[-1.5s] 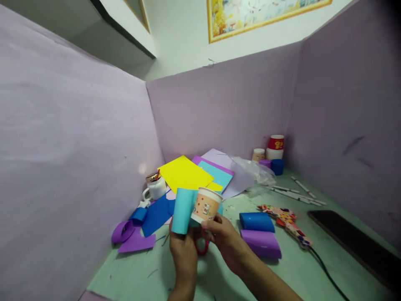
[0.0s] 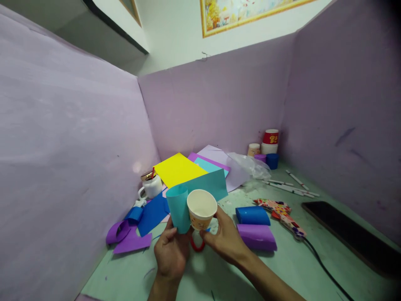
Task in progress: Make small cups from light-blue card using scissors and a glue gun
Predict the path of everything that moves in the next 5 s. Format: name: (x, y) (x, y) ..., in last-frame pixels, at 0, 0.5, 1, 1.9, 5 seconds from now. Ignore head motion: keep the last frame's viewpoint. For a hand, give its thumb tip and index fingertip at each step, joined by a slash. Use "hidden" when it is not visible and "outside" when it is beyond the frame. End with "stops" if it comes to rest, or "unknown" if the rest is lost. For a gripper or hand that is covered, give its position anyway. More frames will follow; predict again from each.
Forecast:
light-blue card with rolled end: (180, 205) (186, 203) (191, 204) (191, 202) hidden
peach patterned paper cup: (202, 210) (204, 205) (210, 204) (209, 202) (253, 139)
left hand: (176, 225)/(178, 205) (183, 215)/(187, 203) (190, 198)/(197, 205) (187, 207)/(195, 206) unknown
right hand: (202, 229)/(199, 203) (203, 223)/(203, 206) (212, 206)/(210, 213) (209, 213)/(207, 212) (248, 136)/(247, 133)

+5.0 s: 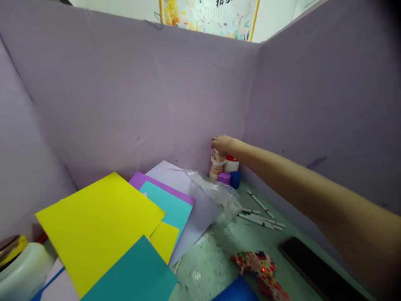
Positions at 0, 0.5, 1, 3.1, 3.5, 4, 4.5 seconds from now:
peach patterned paper cup: (217, 156) (220, 164) stops
right hand: (213, 153)/(211, 148) (209, 161)/(205, 156) outside outside outside outside outside

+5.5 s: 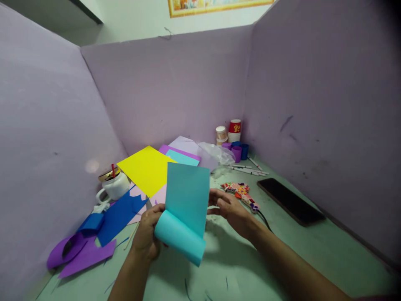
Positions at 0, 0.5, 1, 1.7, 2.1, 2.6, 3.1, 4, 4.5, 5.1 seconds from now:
light-blue card with rolled end: (184, 217) (193, 249) (200, 220) (206, 224) (200, 226) (207, 224) (201, 196) (205, 187) (209, 182) (211, 179)
red and yellow scissors: (150, 228) (150, 228) (150, 228) (150, 228) (150, 228) (150, 228) (150, 228) (158, 223) (117, 239) (172, 240)
left hand: (171, 214)/(171, 209) (185, 222)/(198, 208) (170, 194)/(174, 187) (172, 192)/(183, 189) (170, 196)/(178, 188) (168, 200)/(177, 198) (196, 225)/(193, 217) (161, 230)/(157, 220) (131, 234)/(120, 231) (167, 254)/(174, 232)
right hand: (219, 198)/(205, 191) (204, 230)/(198, 211) (202, 213)/(200, 210) (203, 206)/(199, 195) (199, 208)/(193, 202) (203, 203)/(195, 205) (215, 188)/(212, 187) (214, 190)/(209, 176) (217, 184)/(212, 176) (224, 183)/(215, 170)

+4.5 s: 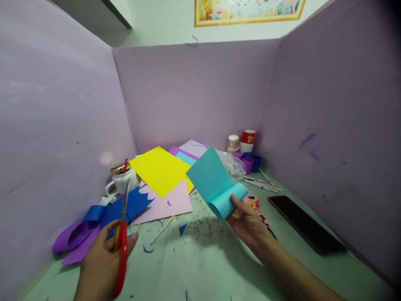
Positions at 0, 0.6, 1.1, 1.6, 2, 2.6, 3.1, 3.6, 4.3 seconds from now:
light-blue card with rolled end: (221, 191) (224, 187) (215, 204) (214, 204) (213, 204) (212, 206) (207, 218) (208, 220) (212, 226)
red and yellow scissors: (122, 234) (176, 245) (187, 239) (187, 238) (186, 240) (183, 246) (180, 254) (181, 257) (180, 267)
left hand: (137, 231)/(125, 225) (169, 259)/(178, 237) (182, 249)/(188, 233) (183, 257)/(185, 231) (175, 262)/(184, 235) (176, 267)/(186, 239) (169, 278)/(178, 251) (162, 282)/(177, 261) (166, 282)/(180, 264)
right hand: (230, 194)/(224, 185) (240, 194)/(228, 179) (231, 211)/(220, 195) (229, 212)/(219, 198) (230, 211)/(217, 198) (228, 214)/(216, 200) (222, 228)/(208, 207) (224, 233)/(208, 208) (222, 235)/(208, 209)

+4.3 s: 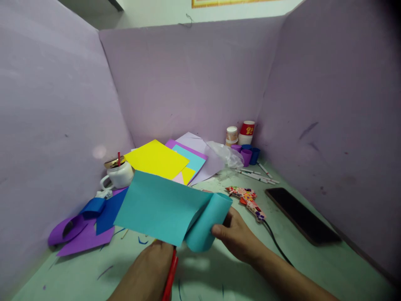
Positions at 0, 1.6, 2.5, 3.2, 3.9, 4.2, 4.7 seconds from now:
light-blue card with rolled end: (204, 219) (205, 226) (205, 227) (208, 213) (186, 214) (184, 208) (193, 211)
red and yellow scissors: (173, 258) (174, 263) (177, 237) (156, 210) (152, 210) stops
left hand: (159, 272)/(174, 254) (171, 241)/(169, 227) (171, 232)/(173, 225) (156, 211)/(157, 204) (169, 210)/(163, 221) (171, 209)/(165, 218) (179, 216)/(172, 229)
right hand: (213, 228)/(201, 202) (213, 235)/(197, 210) (209, 229)/(198, 204) (214, 224)/(214, 198) (207, 209)/(206, 199) (202, 211)/(203, 213) (201, 219)/(204, 212)

